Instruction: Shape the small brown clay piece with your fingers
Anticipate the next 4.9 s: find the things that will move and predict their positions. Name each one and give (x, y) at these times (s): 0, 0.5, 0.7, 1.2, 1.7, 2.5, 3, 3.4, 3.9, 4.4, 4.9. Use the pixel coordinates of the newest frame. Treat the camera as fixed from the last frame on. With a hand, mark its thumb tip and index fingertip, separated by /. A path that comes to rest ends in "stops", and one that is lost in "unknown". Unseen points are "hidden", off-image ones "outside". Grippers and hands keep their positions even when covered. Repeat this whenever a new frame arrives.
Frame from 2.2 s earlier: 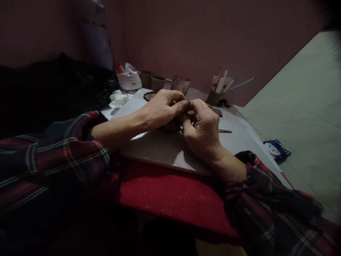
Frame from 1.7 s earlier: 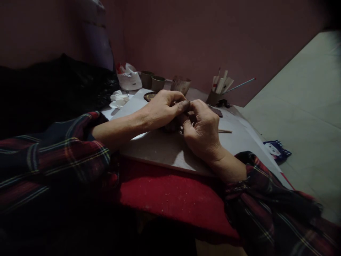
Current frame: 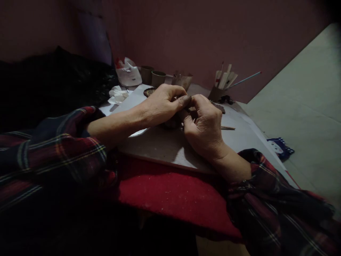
small brown clay piece: (190, 110) (190, 110) (190, 109) (190, 110) (190, 109) (190, 108) (189, 107) (190, 108) (189, 107) (190, 103) (187, 101)
left hand: (192, 99)/(188, 107) (194, 99)/(189, 108) (190, 100)/(189, 108) (192, 99)/(189, 107) (193, 99)/(189, 108) (194, 100)/(187, 108) (194, 98)/(188, 108) (195, 99)/(189, 108) (197, 98)/(191, 108) (196, 95)/(192, 99) (188, 92)/(187, 97)
right hand: (181, 108)/(183, 110) (181, 108)/(183, 110) (182, 108)/(183, 111) (181, 109)/(184, 111) (181, 109)/(183, 110) (181, 108)/(182, 108) (181, 108)/(182, 107) (182, 108)/(183, 110) (181, 109)/(184, 111) (186, 102)/(185, 101) (183, 107)/(184, 99)

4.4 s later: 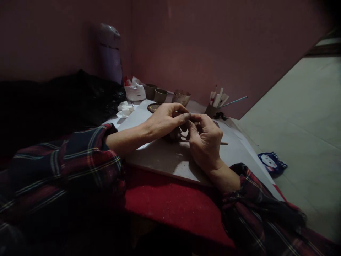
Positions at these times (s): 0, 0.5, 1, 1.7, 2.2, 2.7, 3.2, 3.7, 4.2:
small brown clay piece: (189, 121) (187, 119) (188, 119) (186, 119) (188, 122) (186, 121) (187, 119) (194, 115) (192, 121)
left hand: (194, 115)/(191, 117) (188, 112)/(187, 116) (196, 111)/(191, 114) (186, 112)/(188, 117) (194, 128)/(188, 123) (189, 116)/(187, 116) (185, 116)/(186, 117) (196, 105)/(199, 104) (197, 111)/(194, 117)
right hand: (186, 120)/(185, 119) (183, 124)/(185, 118) (187, 121)/(187, 115) (185, 122)/(187, 115) (184, 129)/(184, 119) (182, 126)/(186, 115) (179, 125)/(188, 116) (190, 120)/(195, 112) (186, 125)/(189, 118)

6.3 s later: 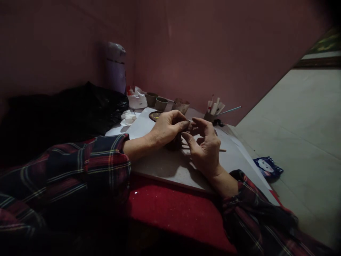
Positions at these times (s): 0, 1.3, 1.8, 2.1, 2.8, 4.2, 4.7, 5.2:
left hand: (190, 123)/(187, 124) (191, 122)/(188, 126) (193, 120)/(189, 123) (194, 123)/(191, 127) (190, 125)/(189, 126) (196, 123)/(189, 127) stops
right hand: (183, 133)/(190, 120) (186, 130)/(187, 126) (188, 130)/(189, 127) (186, 132)/(190, 124) (187, 129)/(188, 130) stops

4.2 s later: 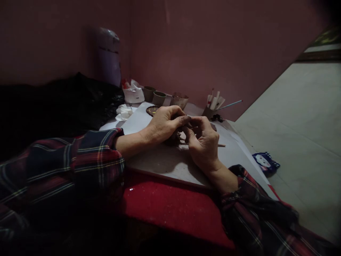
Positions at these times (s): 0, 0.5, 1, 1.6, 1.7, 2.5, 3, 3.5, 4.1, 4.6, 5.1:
left hand: (195, 117)/(188, 121) (195, 117)/(188, 120) (196, 119)/(188, 122) (198, 117)/(187, 123) (197, 117)/(187, 123) (196, 118)/(186, 124) (196, 119)/(186, 125) (195, 119)/(185, 125) stops
right hand: (184, 126)/(186, 122) (183, 127)/(187, 121) (183, 128)/(185, 123) (183, 128)/(185, 124) (183, 129)/(184, 124) (182, 129)/(184, 125) stops

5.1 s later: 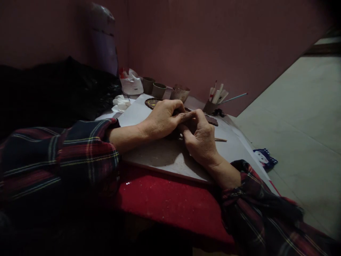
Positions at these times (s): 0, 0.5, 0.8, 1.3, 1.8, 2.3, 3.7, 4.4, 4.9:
small brown clay piece: (188, 122) (188, 122) (188, 122) (188, 122) (188, 122) (187, 123) (188, 114) stops
left hand: (195, 114)/(185, 120) (196, 113)/(185, 120) (195, 113)/(185, 120) (193, 115)/(184, 121) (190, 116)/(183, 121) (191, 116)/(183, 120) (190, 106)/(190, 110) (185, 110)/(186, 112) (189, 108)/(192, 104)
right hand: (180, 124)/(185, 120) (180, 124)/(185, 120) (180, 124)/(185, 121) (181, 125)/(184, 120) (180, 126)/(184, 121) (181, 125)/(185, 122) (186, 115)/(185, 116) (185, 117)/(183, 114) (186, 115)/(183, 112)

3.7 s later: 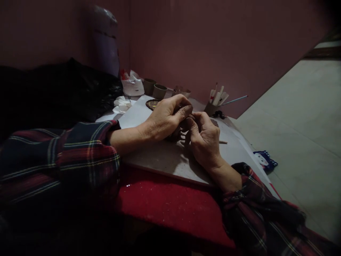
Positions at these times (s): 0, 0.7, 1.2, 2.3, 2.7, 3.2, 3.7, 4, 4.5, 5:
small brown clay piece: (189, 117) (188, 116) (189, 116) (191, 121) (189, 121) (188, 121) (187, 122) (187, 122) (190, 124) (193, 125)
left hand: (192, 108)/(191, 113) (186, 112)/(187, 115) (190, 111)/(193, 106) (195, 114)/(189, 115) (193, 116)/(189, 116) (194, 118)/(188, 118) (192, 118)/(187, 118) (193, 118)/(187, 118) (195, 117)/(188, 114) (192, 121)/(194, 117)
right hand: (187, 118)/(186, 118) (186, 119)/(183, 116) (187, 118)/(184, 115) (187, 122)/(184, 117) (186, 123)/(183, 117) (185, 124)/(182, 118) (184, 125)/(181, 120) (184, 125)/(181, 119) (184, 126)/(184, 114) (185, 128)/(189, 107)

